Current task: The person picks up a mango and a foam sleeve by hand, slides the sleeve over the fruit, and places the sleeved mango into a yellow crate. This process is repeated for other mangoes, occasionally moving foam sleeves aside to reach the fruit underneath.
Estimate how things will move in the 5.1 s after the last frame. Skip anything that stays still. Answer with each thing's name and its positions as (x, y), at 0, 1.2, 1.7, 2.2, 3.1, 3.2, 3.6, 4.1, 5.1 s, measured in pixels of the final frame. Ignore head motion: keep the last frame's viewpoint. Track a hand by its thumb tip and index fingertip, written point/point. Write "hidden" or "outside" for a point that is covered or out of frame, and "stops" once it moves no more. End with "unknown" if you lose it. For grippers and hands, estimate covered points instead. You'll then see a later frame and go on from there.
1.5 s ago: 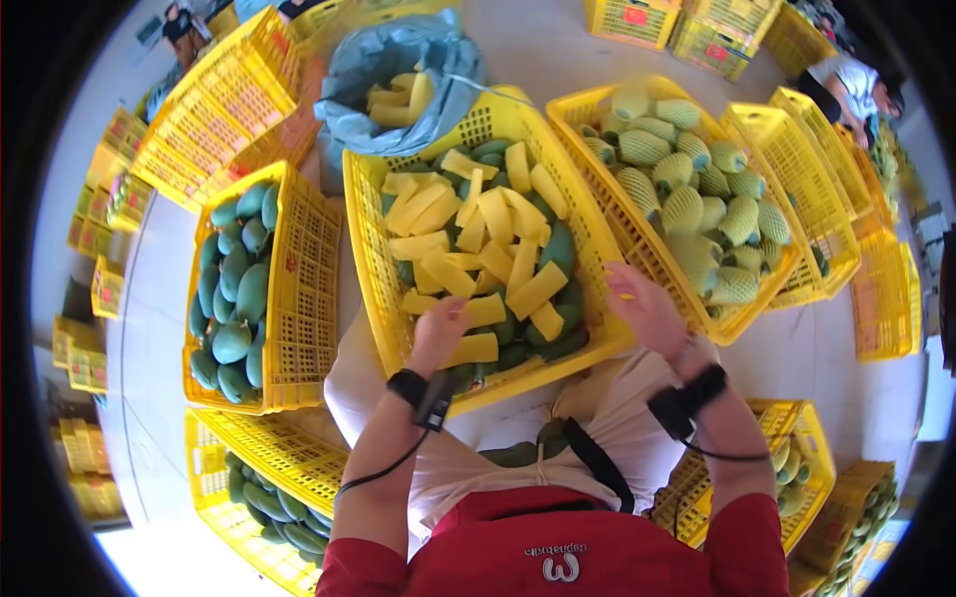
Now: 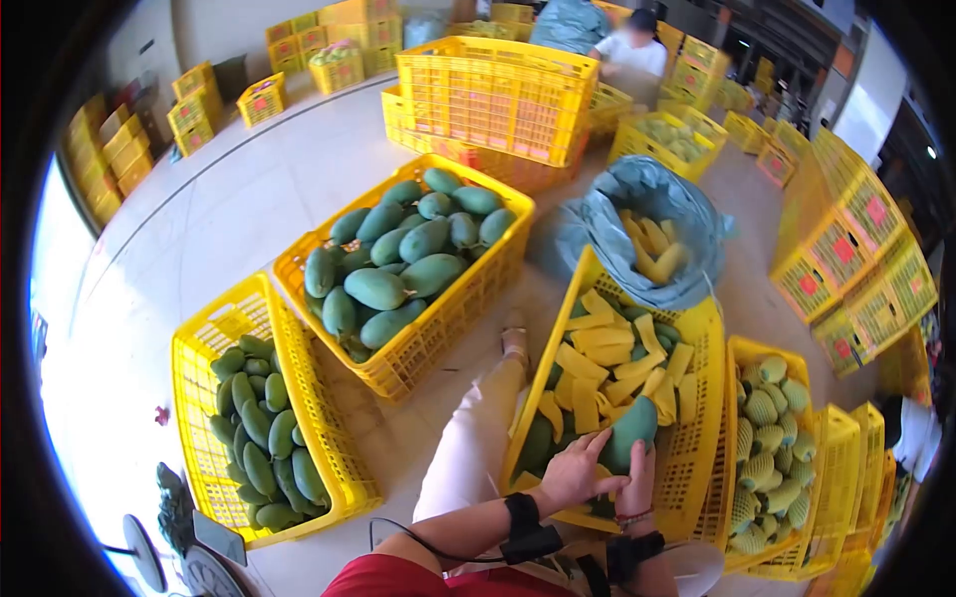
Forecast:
yellow foam sleeve: hidden (463, 219) (546, 259) (607, 371) (591, 439) (592, 443) (597, 458) (622, 451) (664, 471)
green mango: hidden hidden hidden (661, 415) (644, 462) (619, 486) (603, 527) (621, 479) (667, 466)
left hand: (623, 476)/(604, 428) (453, 178)/(453, 194) (533, 240)/(531, 239) (594, 354)/(595, 356) (586, 444)/(589, 442) (587, 448)/(595, 436) (598, 500)/(608, 494) (594, 491)/(593, 482) (599, 485)/(602, 453)
right hand: (644, 444)/(636, 432) (639, 417)/(637, 415) (609, 399)/(622, 383) (658, 409)/(671, 421) (683, 466)/(649, 444) (655, 486)/(625, 460) (608, 538)/(622, 483) (618, 485)/(647, 468) (643, 540)/(670, 519)

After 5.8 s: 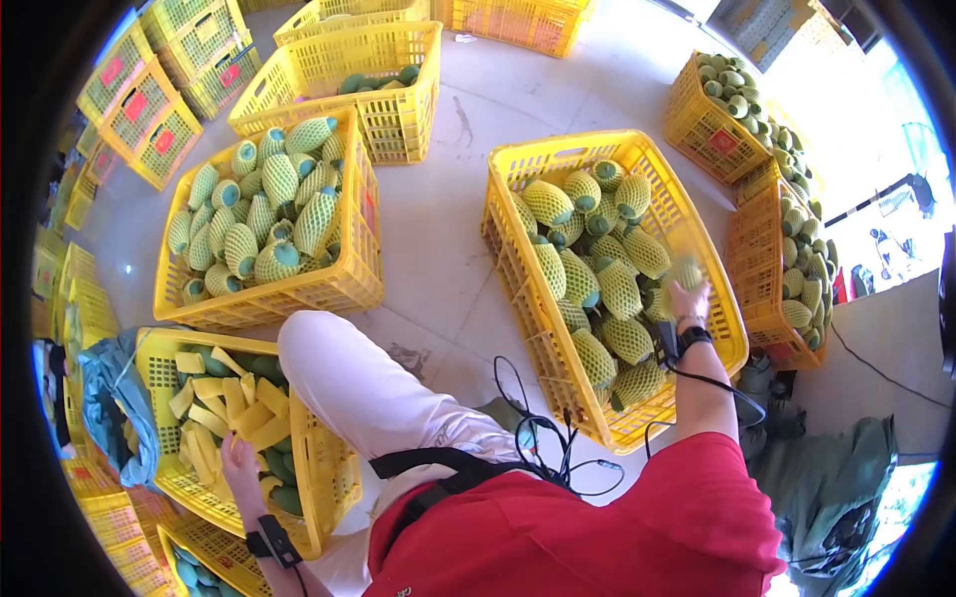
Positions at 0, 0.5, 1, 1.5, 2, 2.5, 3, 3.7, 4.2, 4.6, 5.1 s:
green mango: hidden (307, 402) (307, 402) (265, 436) (255, 495) (276, 498) (235, 470) (220, 485) (198, 446) (460, 239) hidden
yellow foam sleeve: hidden hidden hidden (224, 485) (245, 501) (230, 509) (218, 482) (197, 471) (203, 454) (460, 244) hidden
left hand: (241, 444)/(229, 433) (266, 487)/(258, 484) (261, 437)/(264, 448) (227, 490)/(225, 489) (242, 516)/(243, 506) (251, 509)/(239, 500) (254, 499)/(251, 504) (246, 491)/(216, 483) (228, 495)/(223, 478) (282, 403)/(228, 364) (256, 473)/(247, 466)
right hand: (670, 282)/(702, 281) (423, 226)/(404, 198) (301, 393)/(289, 385) (268, 432)/(248, 422) (227, 472)/(242, 494) (264, 496)/(240, 477) (239, 479)/(222, 452) (208, 465)/(199, 469) (235, 516)/(218, 509) (462, 238)/(469, 212) (652, 300)/(677, 275)

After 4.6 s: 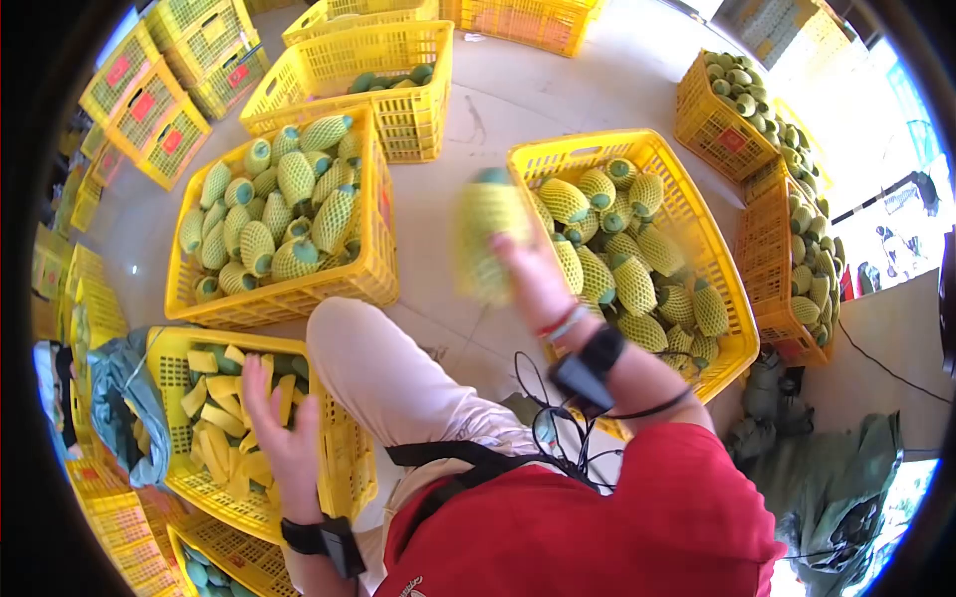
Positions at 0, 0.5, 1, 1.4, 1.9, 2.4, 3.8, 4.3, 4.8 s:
green mango: hidden hidden (276, 450) (289, 436) (229, 461) (267, 483) (205, 273) hidden hidden
yellow foam sleeve: hidden hidden hidden hidden (230, 466) (234, 487) (218, 269) hidden hidden
yellow foam sleeve: hidden hidden hidden hidden hidden hidden hidden (244, 423) (205, 471)
left hand: (309, 400)/(251, 362) (272, 471)/(263, 465) (269, 478)/(262, 471) (265, 460)/(260, 452) (226, 475)/(235, 461) (255, 493)/(242, 480) (242, 393)/(208, 375) (273, 433)/(260, 421) (212, 465)/(209, 465)
right hand: (492, 235)/(496, 209) (666, 297)/(690, 271) (283, 441)/(281, 428) (302, 448)/(298, 415) (235, 448)/(232, 444) (270, 472)/(260, 457) (225, 273)/(228, 253) (239, 378)/(232, 371) (297, 457)/(308, 437)

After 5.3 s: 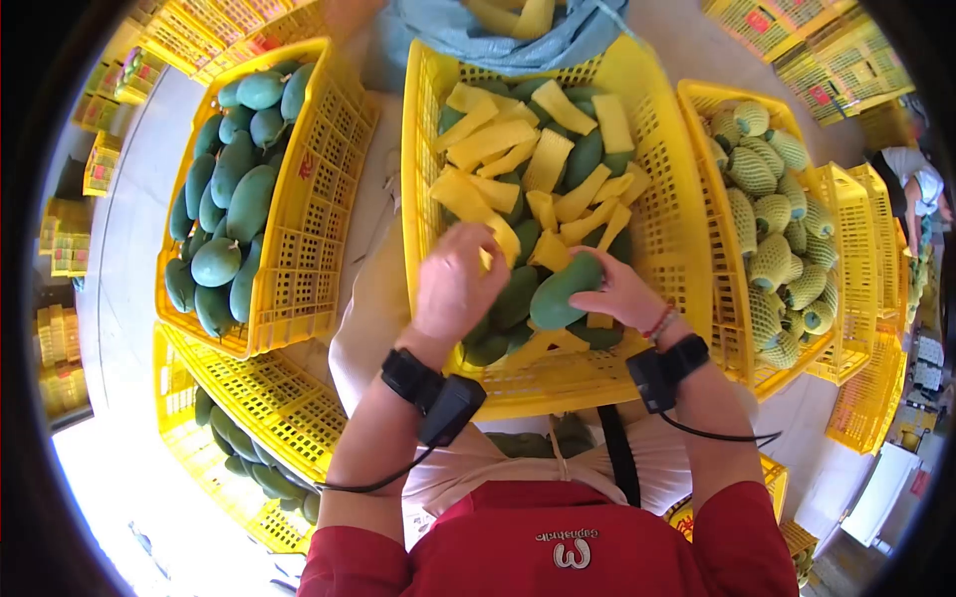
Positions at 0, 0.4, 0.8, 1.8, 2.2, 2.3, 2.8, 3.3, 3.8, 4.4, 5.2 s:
green mango: (565, 291) (632, 352) (615, 415) (641, 332) (758, 177) (757, 134) (718, 120) (724, 125) stops
yellow foam sleeve: (499, 242) (565, 313) (570, 330) (650, 311) (757, 177) (756, 135) (718, 120) (724, 125) stops
green mango: hidden hidden hidden hidden hidden hidden hidden (514, 291) (598, 298) (586, 402) (595, 366)
yellow foam sleeve: hidden hidden hidden hidden hidden hidden (568, 240) (544, 210) (578, 281) (559, 365) (615, 320)
left hand: (496, 253)/(490, 244) (549, 315)/(559, 300) (567, 374)/(582, 362) (635, 385)/(608, 320) (665, 293)/(666, 227) (610, 266)/(604, 218) (513, 234)/(509, 215) (518, 221)/(512, 197) (569, 298)/(561, 266) (553, 364)/(560, 347) (609, 424)/(568, 325)
right hand: (577, 286)/(569, 264) (664, 339)/(622, 315) (617, 433)/(640, 358) (668, 373)/(674, 368) (765, 182)/(779, 167) (757, 152)/(780, 128) (731, 128)/(725, 99) (507, 292)/(515, 294) (622, 283)/(592, 269) (620, 419)/(590, 368) (636, 392)/(648, 368)

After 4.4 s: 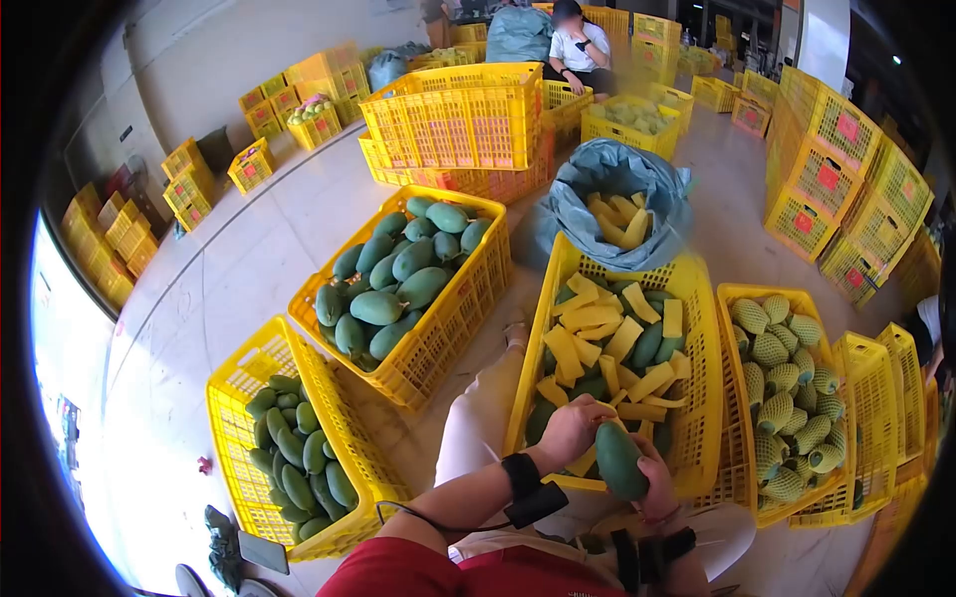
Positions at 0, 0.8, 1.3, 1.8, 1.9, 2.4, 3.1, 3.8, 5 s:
green mango: (620, 460) (630, 415) (680, 375) (740, 311) stops
yellow foam sleeve: (609, 422) (644, 384) (684, 374) (739, 310) (737, 308) (740, 316) stops
green mango: hidden hidden hidden hidden hidden (589, 396) (668, 429) (626, 457) (749, 369)
yellow foam sleeve: hidden hidden hidden hidden hidden (600, 335) (612, 400) (620, 393) (748, 369)
left hand: (606, 423)/(612, 413) (635, 450)/(620, 388) (679, 410)/(666, 376) (590, 386)/(588, 367) (594, 380)/(593, 364) (597, 330)/(594, 324) (591, 391)/(604, 382) (609, 434)/(617, 425) (649, 410)/(650, 367)
right hand: (642, 458)/(627, 435) (653, 432)/(661, 411) (695, 396)/(711, 376) (733, 318)/(751, 304) (728, 316)/(743, 300) (580, 398)/(593, 400) (696, 424)/(658, 407) (626, 470)/(643, 430) (755, 357)/(766, 360)

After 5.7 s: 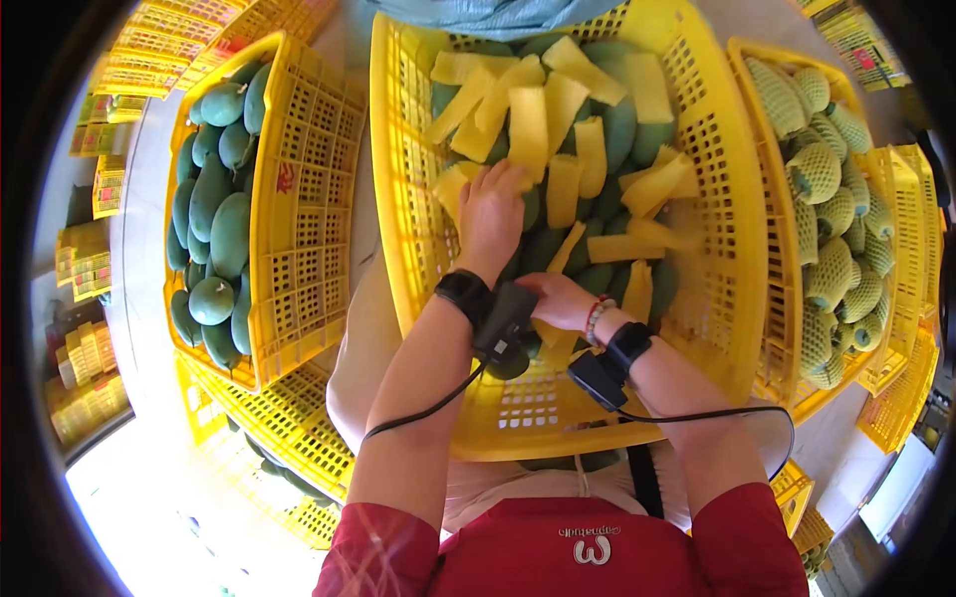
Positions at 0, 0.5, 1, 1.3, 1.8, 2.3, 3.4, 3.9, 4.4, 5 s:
green mango: hidden (534, 319) (656, 461) (625, 499) (660, 466) (670, 464) (681, 492) (677, 520) (783, 558) (745, 540)
yellow foam sleeve: hidden (469, 204) (572, 378) (566, 409) (636, 430) (667, 421) (701, 481) (673, 522) (781, 558) (745, 540)
left hand: (517, 198)/(522, 170) (462, 211)/(449, 166) (564, 385)/(581, 357) (565, 440)/(587, 425) (599, 472)/(594, 471) (610, 470)/(610, 441) (641, 516)/(627, 457) (649, 548)/(627, 521) (513, 502)/(509, 429) (651, 409)/(649, 362)
right hand: (517, 303)/(516, 290) (539, 319)/(526, 291) (713, 456)/(632, 422) (639, 516)/(639, 444) (642, 471)/(720, 441) (663, 465)/(720, 442) (654, 534)/(670, 537) outside/(708, 594) (781, 572)/(791, 543) (737, 538)/(750, 550)

